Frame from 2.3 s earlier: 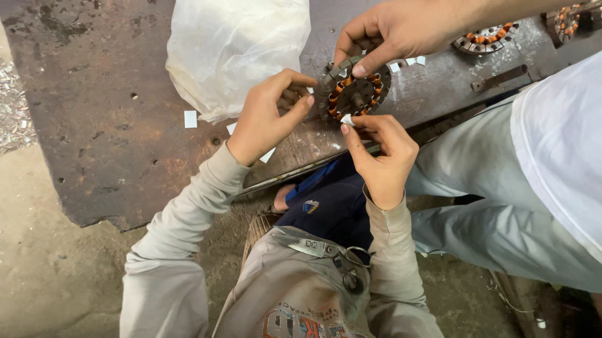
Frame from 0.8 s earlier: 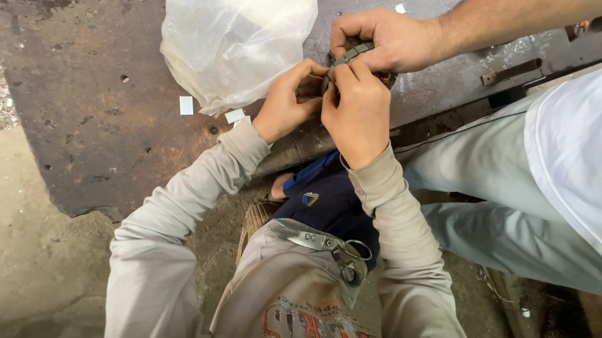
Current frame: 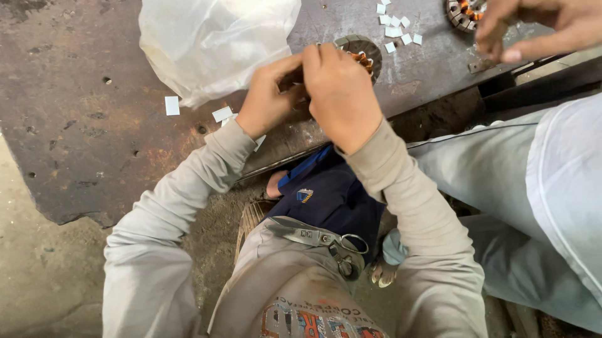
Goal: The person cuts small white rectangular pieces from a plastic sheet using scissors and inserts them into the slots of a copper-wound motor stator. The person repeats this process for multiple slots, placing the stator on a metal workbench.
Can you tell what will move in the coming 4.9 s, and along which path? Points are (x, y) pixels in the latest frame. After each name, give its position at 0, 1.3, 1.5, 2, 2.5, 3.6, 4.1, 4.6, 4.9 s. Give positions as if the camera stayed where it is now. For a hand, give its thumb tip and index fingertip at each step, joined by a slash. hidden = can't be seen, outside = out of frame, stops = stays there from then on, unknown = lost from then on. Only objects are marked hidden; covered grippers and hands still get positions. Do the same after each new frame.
copper-wound motor stator: (346, 68) (336, 68) (334, 66) (342, 69) (329, 78) (351, 121) (331, 79) (342, 81) (342, 81)
small white plastic piece: hidden (319, 60) (316, 60) (330, 64) (322, 68) (347, 122) (346, 89) (346, 54) (346, 54)
left hand: (311, 91)/(314, 60) (316, 73)/(311, 52) (310, 75)/(310, 51) (317, 79)/(313, 57) (318, 81)/(308, 66) (334, 147)/(341, 123) (320, 82)/(313, 63) (264, 146)/(271, 132) (257, 149)/(262, 133)
right hand: (322, 84)/(313, 66) (326, 59)/(333, 60) (324, 68)/(328, 62) (332, 66)/(341, 67) (334, 69)/(341, 50) (347, 140)/(361, 125) (329, 66)/(330, 46) (349, 230)/(353, 218) (348, 278)/(349, 254)

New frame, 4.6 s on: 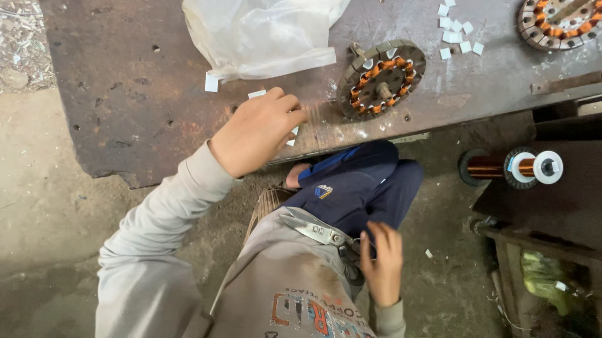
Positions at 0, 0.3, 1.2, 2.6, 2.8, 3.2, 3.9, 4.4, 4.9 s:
large metal scissors: (335, 238) (333, 237) (346, 221) (336, 207) (331, 208) (329, 209) (316, 227) (321, 227) (328, 230)
small white plastic piece: hidden hidden (320, 177) (319, 182) (324, 183) (327, 175) (315, 164) (325, 182) (334, 188)
left hand: (290, 137)/(299, 124) (283, 139)/(291, 124) (314, 185)/(316, 170) (323, 190)/(322, 172) (328, 195)/(328, 172) (330, 186)/(332, 170) (314, 170)/(315, 148) (318, 184)/(317, 167) (326, 191)/(325, 171)
right hand: (363, 235)/(370, 223) (355, 282)/(360, 258) (322, 274)/(337, 231) (316, 246)/(331, 230) (317, 248)/(326, 233) (318, 254)/(319, 239) (321, 285)/(306, 250) (311, 275)/(319, 258) (336, 292)/(315, 251)

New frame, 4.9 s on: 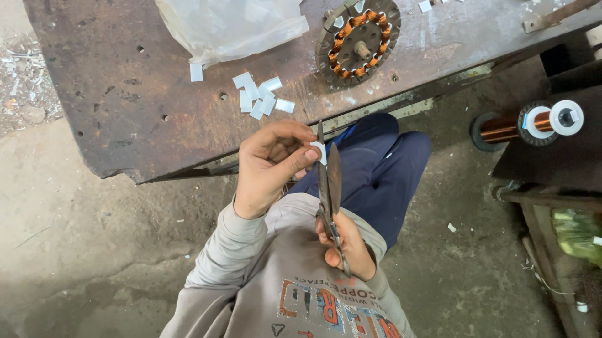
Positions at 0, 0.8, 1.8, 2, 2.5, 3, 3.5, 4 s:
copper-wound motor stator: (358, 43) (358, 43) (358, 43) (358, 43) (358, 43) (358, 43) (381, 45) (373, 47)
large metal scissors: (328, 207) (339, 216) (341, 222) stops
small white plastic piece: (319, 152) (281, 135) (356, 183) (353, 178) (335, 174) (383, 21) (373, 60) (377, 57)
left hand: (312, 155)/(308, 136) (275, 135)/(275, 121) (348, 186)/(348, 182) (347, 183)/(345, 183) (328, 173)/(319, 169) outside (357, 60)/(368, 50) (357, 75)/(360, 38)
right hand: (337, 261)/(318, 228) (331, 245)/(354, 237) (364, 184)/(364, 176) (361, 182)/(361, 173) (332, 184)/(339, 167) (379, 29)/(387, 26) (377, 65)/(386, 59) (376, 73)/(401, 43)

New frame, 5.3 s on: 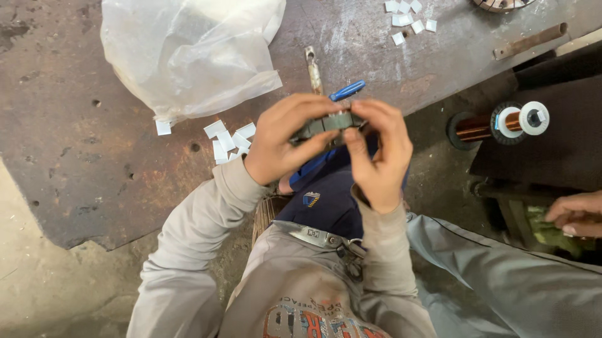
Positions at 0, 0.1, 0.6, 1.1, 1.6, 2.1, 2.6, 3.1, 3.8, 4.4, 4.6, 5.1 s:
copper-wound motor stator: (329, 125) (330, 106) (312, 106) stops
large metal scissors: (332, 240) (332, 240) (332, 240) (331, 233) (332, 233) (315, 222) (312, 224) (317, 216) (311, 234) (311, 242) (312, 242) (331, 247)
small white plastic piece: (261, 162) (261, 162) (261, 162) (266, 172) (272, 182) (275, 203) (273, 206) (296, 204) (288, 181) (293, 188) (290, 198) (267, 182)
left hand: (331, 134)/(332, 107) (322, 109)/(322, 84) (267, 115)/(250, 85) (272, 193)/(281, 177) (272, 196)/(270, 180) (275, 218)/(272, 205) (268, 223)/(267, 211) (297, 228)/(299, 209) (288, 198)/(293, 188) (290, 205)/(288, 185) (286, 216)/(284, 199) (263, 197)/(260, 182)
right hand: (351, 130)/(360, 112) (373, 98)/(382, 80) (364, 192)/(365, 187) (362, 273)/(356, 245) (344, 271)/(359, 262) (296, 292)/(311, 232) (287, 272)/(322, 250) (304, 265)/(312, 250) (320, 297)/(305, 257) (322, 304)/(307, 267) (312, 304)/(315, 273) (328, 281)/(350, 269)

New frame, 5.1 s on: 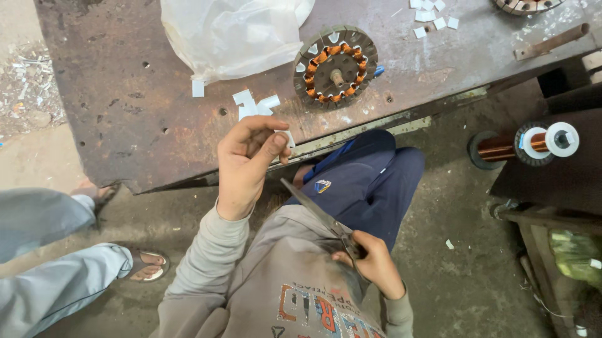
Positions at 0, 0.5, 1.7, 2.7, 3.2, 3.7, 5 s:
copper-wound motor stator: (336, 69) (336, 69) (336, 69) (352, 89) (346, 90) (337, 116) (334, 64)
small white plastic piece: (286, 138) (350, 172) (338, 169) (351, 117) (358, 89) (348, 110) (348, 30)
left hand: (284, 139)/(282, 126) (338, 177)/(341, 165) (327, 171)/(318, 165) (346, 79)/(348, 69) (347, 101)/(343, 70) (339, 130)/(334, 109) (271, 120)/(265, 109)
right hand: (332, 258)/(354, 250) (348, 193)/(352, 184) (335, 179)/(343, 160) (362, 92)/(375, 83) (361, 94)/(373, 68) (356, 122)/(365, 108) (358, 263)/(360, 239)

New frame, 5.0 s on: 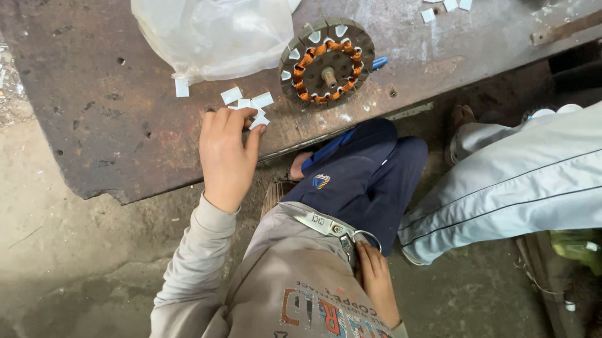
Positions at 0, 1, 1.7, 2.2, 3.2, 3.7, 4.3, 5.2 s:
large metal scissors: (337, 229) (313, 200) (316, 200) (312, 204) (300, 226) (303, 222) (305, 224) (308, 227)
small white plastic piece: hidden (287, 156) (279, 166) (283, 174) (259, 145) (272, 161) (279, 172) (291, 178)
left hand: (260, 129)/(253, 117) (281, 163)/(280, 146) (284, 170)/(280, 158) (285, 182)/(283, 170) (255, 147)/(249, 131) (267, 163)/(262, 146) (272, 176)/(266, 160) (289, 188)/(293, 164)
right hand: (357, 265)/(360, 241) (295, 241)/(317, 202) (308, 220)/(322, 212) (305, 220)/(315, 208) (297, 257)/(297, 241) (304, 259)/(304, 239) (311, 272)/(304, 241) (318, 269)/(302, 242)

